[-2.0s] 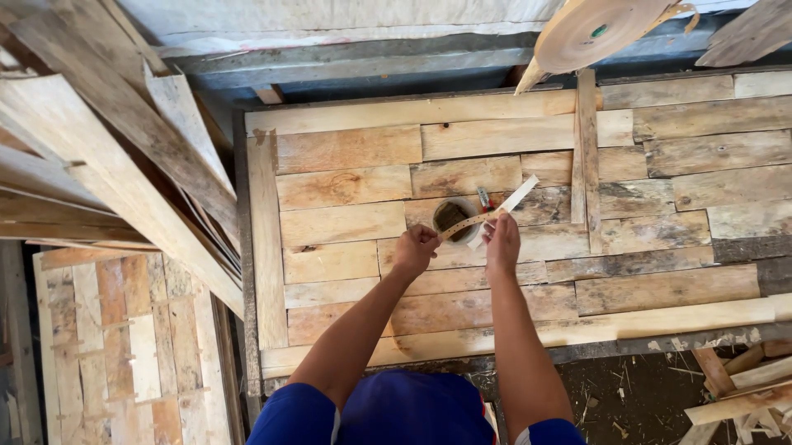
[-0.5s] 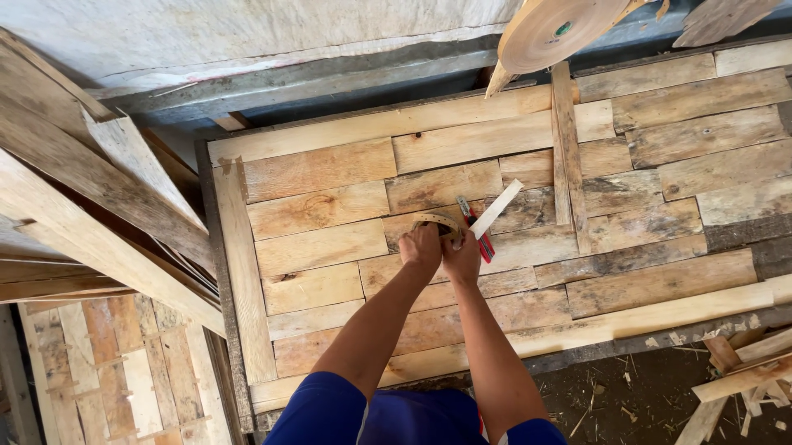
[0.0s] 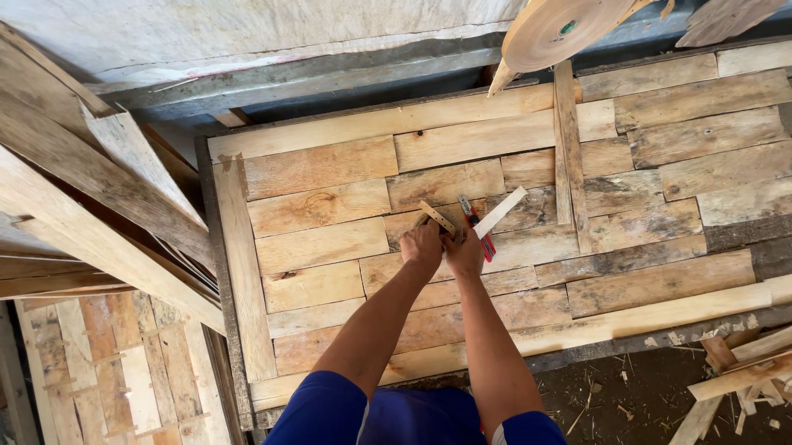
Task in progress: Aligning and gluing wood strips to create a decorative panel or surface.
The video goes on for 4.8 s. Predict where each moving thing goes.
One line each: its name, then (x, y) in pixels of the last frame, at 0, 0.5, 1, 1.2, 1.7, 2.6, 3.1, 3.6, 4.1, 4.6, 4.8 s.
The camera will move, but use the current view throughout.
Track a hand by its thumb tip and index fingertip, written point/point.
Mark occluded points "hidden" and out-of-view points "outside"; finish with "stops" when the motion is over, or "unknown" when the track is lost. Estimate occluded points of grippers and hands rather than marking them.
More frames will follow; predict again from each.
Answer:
brown paper tape strip: (436, 216) (433, 220) (413, 264) (402, 272) (392, 273) (368, 272) (277, 278) (252, 270) (254, 272) (249, 268) (253, 262)
left hand: (432, 240)/(430, 235) (441, 243)/(432, 238) (401, 274)/(399, 262) (387, 283)/(388, 271) (374, 293)/(374, 283) (354, 302)/(355, 300) (280, 310)/(285, 311) (262, 305)/(266, 309) (261, 302)/(267, 306) (254, 305)/(256, 305) (253, 301)/(255, 299)
right hand: (441, 236)/(458, 237) (442, 232)/(458, 237) (445, 230)/(461, 237) (446, 228)/(460, 236) (468, 222)/(481, 221) (391, 216)/(397, 215) (269, 218)/(271, 216) (242, 219)/(244, 217) stops

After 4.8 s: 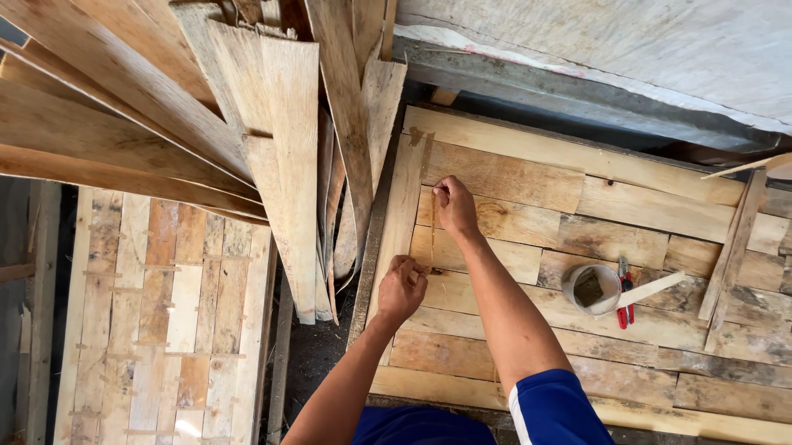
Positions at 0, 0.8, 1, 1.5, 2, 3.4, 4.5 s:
brown paper tape strip: (431, 237) (450, 241) (451, 241) (451, 244) (444, 249) (417, 240) (417, 237)
left hand: (421, 276)/(420, 274) (432, 259)/(429, 255) (432, 259)/(428, 254) (431, 259)/(429, 254) (428, 256)/(426, 251) (412, 267)/(409, 274) (413, 265)/(412, 273)
right hand: (437, 188)/(440, 188) (444, 192)/(448, 191) (444, 191)/(447, 191) (435, 194)/(439, 194) (429, 186)/(433, 187) (430, 182)/(431, 181) (422, 179)/(437, 179)

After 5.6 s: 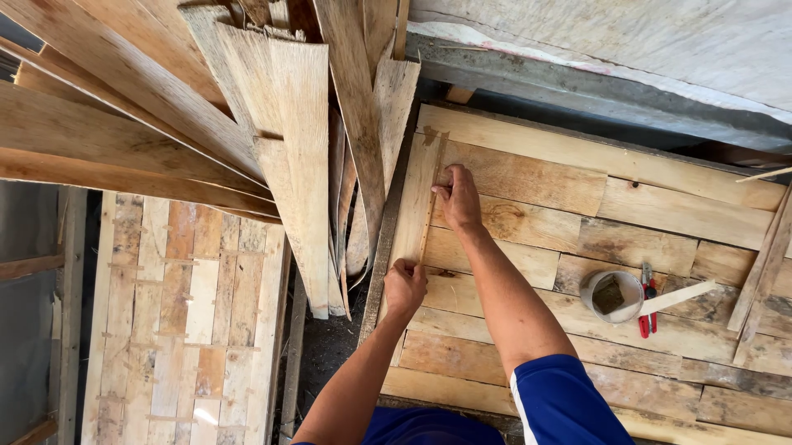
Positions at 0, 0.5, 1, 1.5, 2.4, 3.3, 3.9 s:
right hand: (433, 187)/(448, 169) (429, 193)/(444, 170) (428, 199)/(442, 169) (428, 204)/(440, 171) (437, 199)/(438, 176) (427, 204)/(444, 196) (425, 213)/(446, 197)

